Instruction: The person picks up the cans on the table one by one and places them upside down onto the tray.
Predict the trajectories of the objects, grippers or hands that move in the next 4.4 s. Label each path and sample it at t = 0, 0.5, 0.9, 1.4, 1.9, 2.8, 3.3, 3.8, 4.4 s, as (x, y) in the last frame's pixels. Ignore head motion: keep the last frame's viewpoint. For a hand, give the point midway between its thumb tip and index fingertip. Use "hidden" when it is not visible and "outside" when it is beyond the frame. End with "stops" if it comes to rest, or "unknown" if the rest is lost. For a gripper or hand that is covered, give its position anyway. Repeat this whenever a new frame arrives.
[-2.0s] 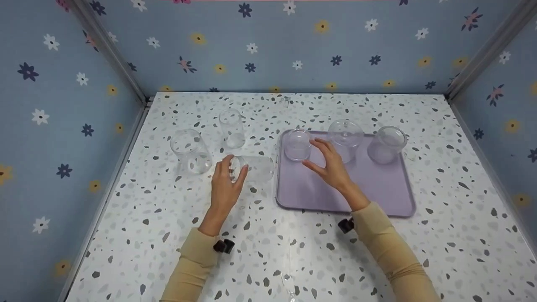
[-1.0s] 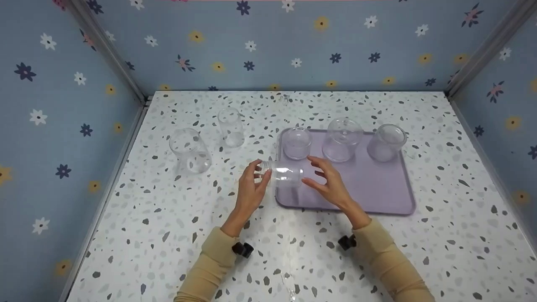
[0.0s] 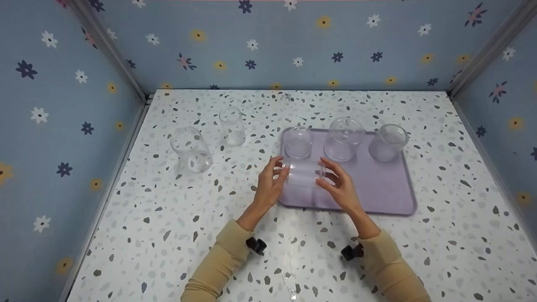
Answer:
short clear plastic can: (304, 173) (312, 173) (325, 177) (346, 181) (364, 186) (391, 189) (398, 185) stops
left hand: (281, 158) (280, 157) (265, 157) (242, 152) (219, 148) (201, 133) (197, 129) (194, 129) (191, 129)
right hand: (313, 166) (322, 166) (333, 169) (348, 170) (364, 173) (385, 174) (391, 170) stops

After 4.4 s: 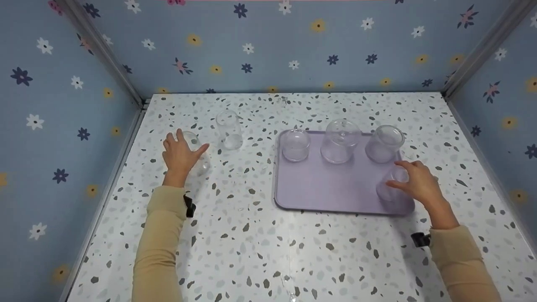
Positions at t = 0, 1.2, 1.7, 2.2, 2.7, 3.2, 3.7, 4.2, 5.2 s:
large wide clear plastic can: (190, 154) (192, 155) (203, 156) (217, 158) (226, 159) (237, 163) (249, 166) (262, 169) (280, 171)
left hand: (187, 134) (187, 135) (198, 136) (210, 136) (217, 139) (223, 144) (232, 148) (239, 153) (250, 155)
right hand: (386, 170) (387, 166) (388, 162) (383, 157) (374, 152) (367, 154) (355, 157) (343, 161) (332, 166)

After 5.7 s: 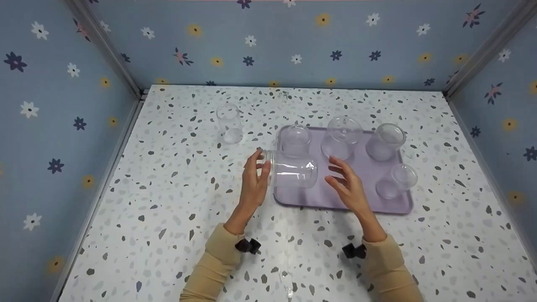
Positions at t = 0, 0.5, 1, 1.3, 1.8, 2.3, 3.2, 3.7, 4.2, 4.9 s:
large wide clear plastic can: (291, 170) (301, 175) (308, 176) (308, 176) (310, 175) (316, 177) (335, 178) (342, 180) stops
left hand: (260, 153) (270, 156) (275, 157) (276, 155) (266, 149) (257, 142) (239, 120) (235, 112) (233, 109) (231, 106)

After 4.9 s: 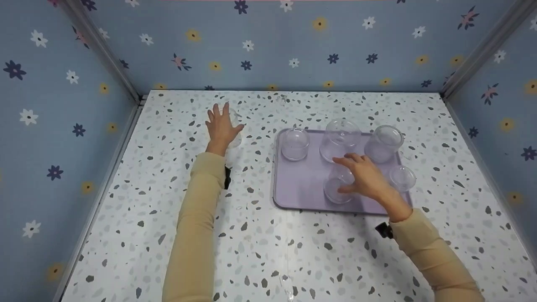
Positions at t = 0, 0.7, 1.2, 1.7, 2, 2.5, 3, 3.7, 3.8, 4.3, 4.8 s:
tall slim clear plastic can: (228, 129) (228, 129) (228, 128) (228, 129) (229, 131) (235, 135) (243, 138) (258, 144) (262, 146) (278, 153) (283, 156)
left hand: (229, 110) (230, 110) (230, 110) (230, 112) (230, 112) (235, 114) (241, 120) (252, 129) (253, 131) (259, 138) (261, 142)
right hand: (330, 171) (330, 171) (330, 171) (330, 171) (330, 170) (328, 160) (321, 153) (309, 147) (308, 146) stops

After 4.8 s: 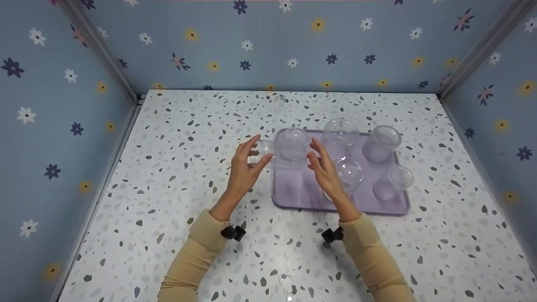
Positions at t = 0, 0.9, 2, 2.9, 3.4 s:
tall slim clear plastic can: (282, 154) (289, 158) (293, 169) (298, 175) (295, 177)
left hand: (260, 141) (263, 146) (247, 148) (243, 149) (239, 146)
right hand: (305, 142) (300, 146) (296, 152) (287, 161) (280, 163)

